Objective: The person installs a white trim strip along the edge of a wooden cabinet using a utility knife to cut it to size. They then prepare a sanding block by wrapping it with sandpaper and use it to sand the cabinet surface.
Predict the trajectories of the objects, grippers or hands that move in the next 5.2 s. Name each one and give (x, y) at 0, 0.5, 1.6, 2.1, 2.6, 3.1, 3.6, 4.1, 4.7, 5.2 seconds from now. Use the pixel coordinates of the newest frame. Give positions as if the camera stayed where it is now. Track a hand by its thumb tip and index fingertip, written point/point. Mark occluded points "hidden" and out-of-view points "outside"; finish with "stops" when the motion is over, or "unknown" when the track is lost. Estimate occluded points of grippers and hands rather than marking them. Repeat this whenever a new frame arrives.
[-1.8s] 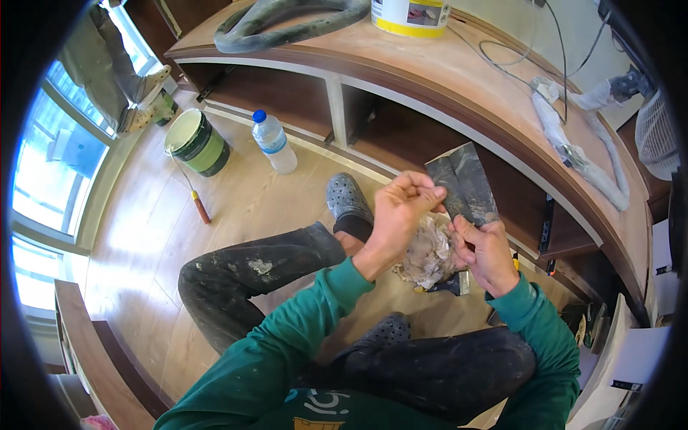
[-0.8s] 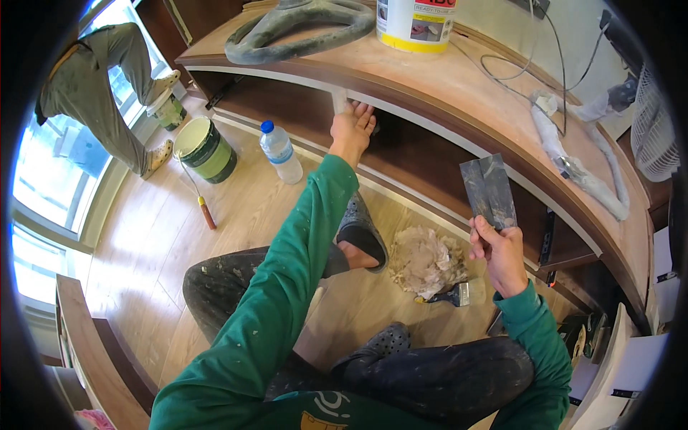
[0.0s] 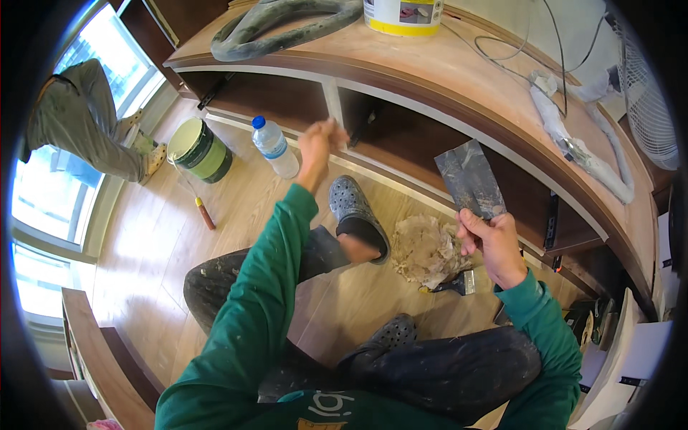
dark gray sandpaper sheet with olive backing: (471, 182) (474, 179) (439, 188) (451, 229) (448, 229) (448, 238) (431, 244) (424, 245) (414, 241) (421, 234)
left hand: (333, 118)/(337, 125) (338, 100)/(342, 112) (419, 186)/(418, 186) (431, 212)/(434, 196) (434, 211)/(435, 195) (433, 212)/(437, 209) (434, 212)/(436, 214) (436, 213)/(440, 217) (429, 208)/(433, 212) (421, 197)/(427, 198)
right hand: (466, 208)/(458, 219) (469, 206)/(461, 218) (450, 229)/(444, 217) (472, 203)/(461, 199) (464, 211)/(458, 199) (464, 209)/(457, 204) (455, 216)/(447, 216) (453, 219)/(446, 223) (452, 219)/(440, 226) (455, 214)/(445, 220)

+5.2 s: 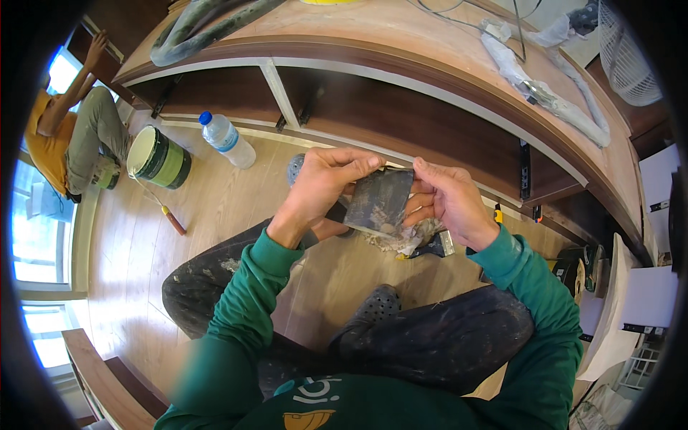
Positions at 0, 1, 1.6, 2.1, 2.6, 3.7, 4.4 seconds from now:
dark gray sandpaper sheet with olive backing: (380, 200) (391, 207) (378, 212) (391, 221) (365, 220) (401, 217) (404, 210)
left hand: (374, 161)/(381, 162) (373, 176)/(380, 170) (387, 174)/(391, 177) (388, 194)/(389, 196) (363, 180)/(360, 192) (384, 179)/(378, 188) (394, 195)/(393, 190)
right hand: (413, 174)/(404, 182) (417, 172)/(410, 170) (410, 180)/(404, 183) (401, 198)/(404, 208) (389, 190)/(390, 199) (425, 177)/(427, 179) (414, 183)/(422, 188)

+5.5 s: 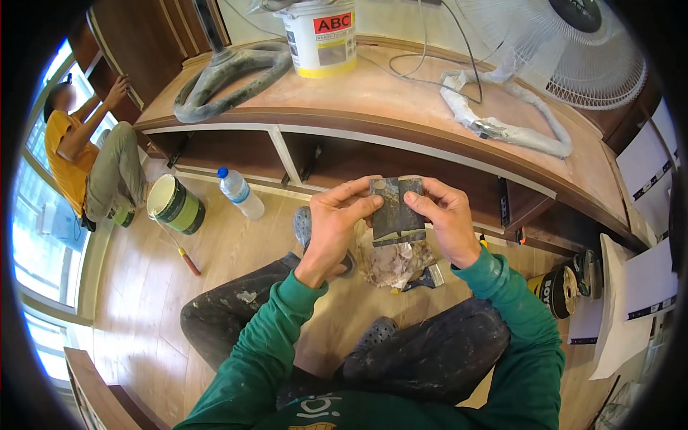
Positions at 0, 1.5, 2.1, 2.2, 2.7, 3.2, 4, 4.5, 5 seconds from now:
dark gray sandpaper sheet with olive backing: (397, 210) (389, 251) (387, 225) (383, 225) (382, 236) (374, 199) (383, 223) (386, 233) (379, 231)
left hand: (376, 201)/(377, 182) (383, 228)/(385, 230) (359, 224)/(365, 229) (356, 217)/(362, 224) (369, 218)/(365, 229) (353, 204)/(363, 214) (368, 211)/(368, 199) (379, 211)/(381, 211) (378, 213)/(378, 213)
right hand: (408, 195)/(400, 183) (399, 221)/(405, 227) (403, 204)/(403, 207) (399, 205)/(400, 208) (396, 213)/(398, 217) (391, 209)/(403, 194) (399, 210)/(394, 199) (394, 213)/(395, 212) (403, 208)/(393, 211)

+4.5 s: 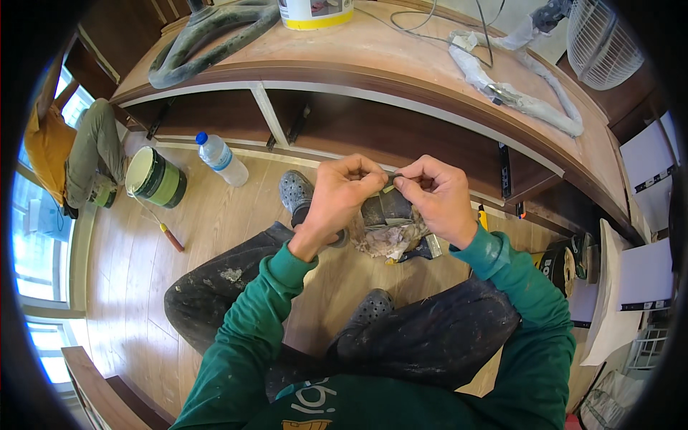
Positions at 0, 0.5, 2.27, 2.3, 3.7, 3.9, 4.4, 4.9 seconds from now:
dark gray sandpaper sheet with olive backing: (387, 203) (380, 201) (407, 213) (406, 214) (387, 208) (381, 214) (379, 217) (395, 208)
left hand: (380, 177)/(381, 177) (379, 179)/(380, 180) (388, 190)/(390, 185) (386, 191)/(387, 183) (378, 188)/(381, 185) (376, 183)/(380, 187) (373, 193)/(379, 193) (386, 188)/(392, 187)
right hand: (397, 181)/(397, 179) (409, 175)/(396, 178) (405, 180)/(401, 181) (405, 181)/(401, 181) (395, 185)/(392, 176) (392, 192)/(390, 184) (394, 190)/(387, 188) (406, 179)/(411, 180)

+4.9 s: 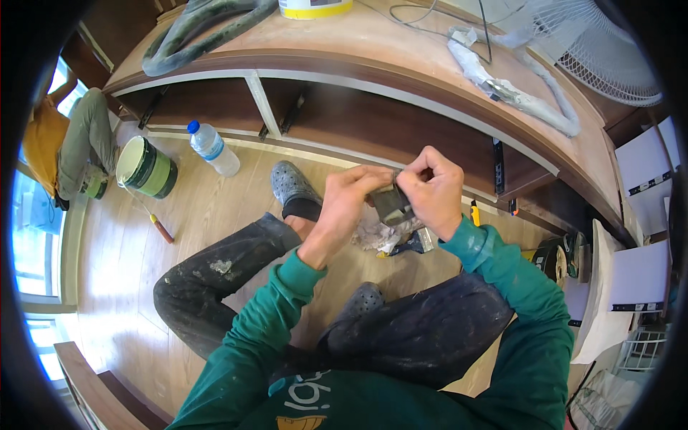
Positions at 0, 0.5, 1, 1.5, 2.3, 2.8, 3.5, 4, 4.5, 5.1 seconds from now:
dark gray sandpaper sheet with olive backing: (390, 201) (384, 190) (391, 199) (387, 204) (379, 190) (374, 183) (374, 181) (382, 190) (372, 185) (372, 179)
left hand: (382, 180)/(388, 179) (369, 174)/(373, 168) (372, 178)/(375, 180) (364, 174)/(374, 181) (360, 168)/(363, 171) (361, 177)/(360, 161) (351, 167)/(353, 169) (371, 181)/(363, 159) (360, 168)/(350, 156) (364, 157)/(365, 160)
right hand: (403, 172)/(408, 173) (391, 173)/(391, 170) (396, 173)/(395, 177) (388, 182)/(387, 182) (389, 181)/(380, 165) (388, 184)/(377, 166) (397, 172)/(396, 154) (401, 169)/(402, 161) (398, 168)/(401, 160) (399, 163)/(403, 158)

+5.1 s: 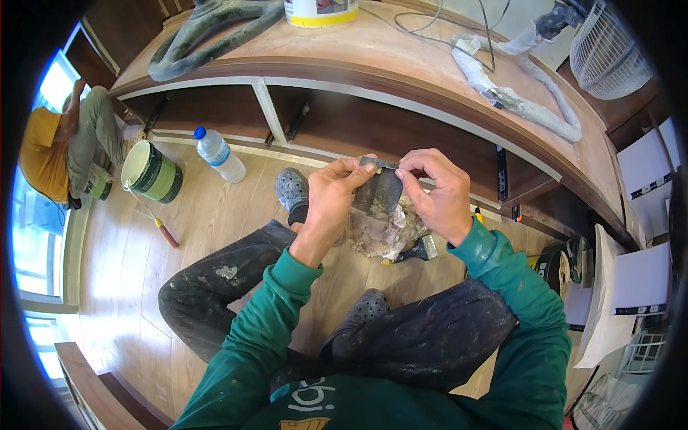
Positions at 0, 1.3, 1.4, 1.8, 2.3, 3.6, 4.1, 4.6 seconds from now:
dark gray sandpaper sheet with olive backing: (378, 187) (389, 175) (385, 177) (385, 180) (379, 211) (382, 212) (396, 193) (396, 201)
left hand: (370, 165)/(371, 168) (373, 190)/(364, 172) (371, 186)/(360, 172) (349, 181)/(354, 179) (372, 191)/(370, 162) (379, 179)/(376, 150) (386, 167)/(393, 154) (392, 173)/(384, 141)
right hand: (405, 171)/(409, 166) (419, 172)/(415, 165) (417, 173)/(412, 166) (424, 165)/(417, 158) (406, 174)/(401, 165) (405, 191)/(399, 165) (418, 161)/(416, 148) (416, 168)/(414, 152)

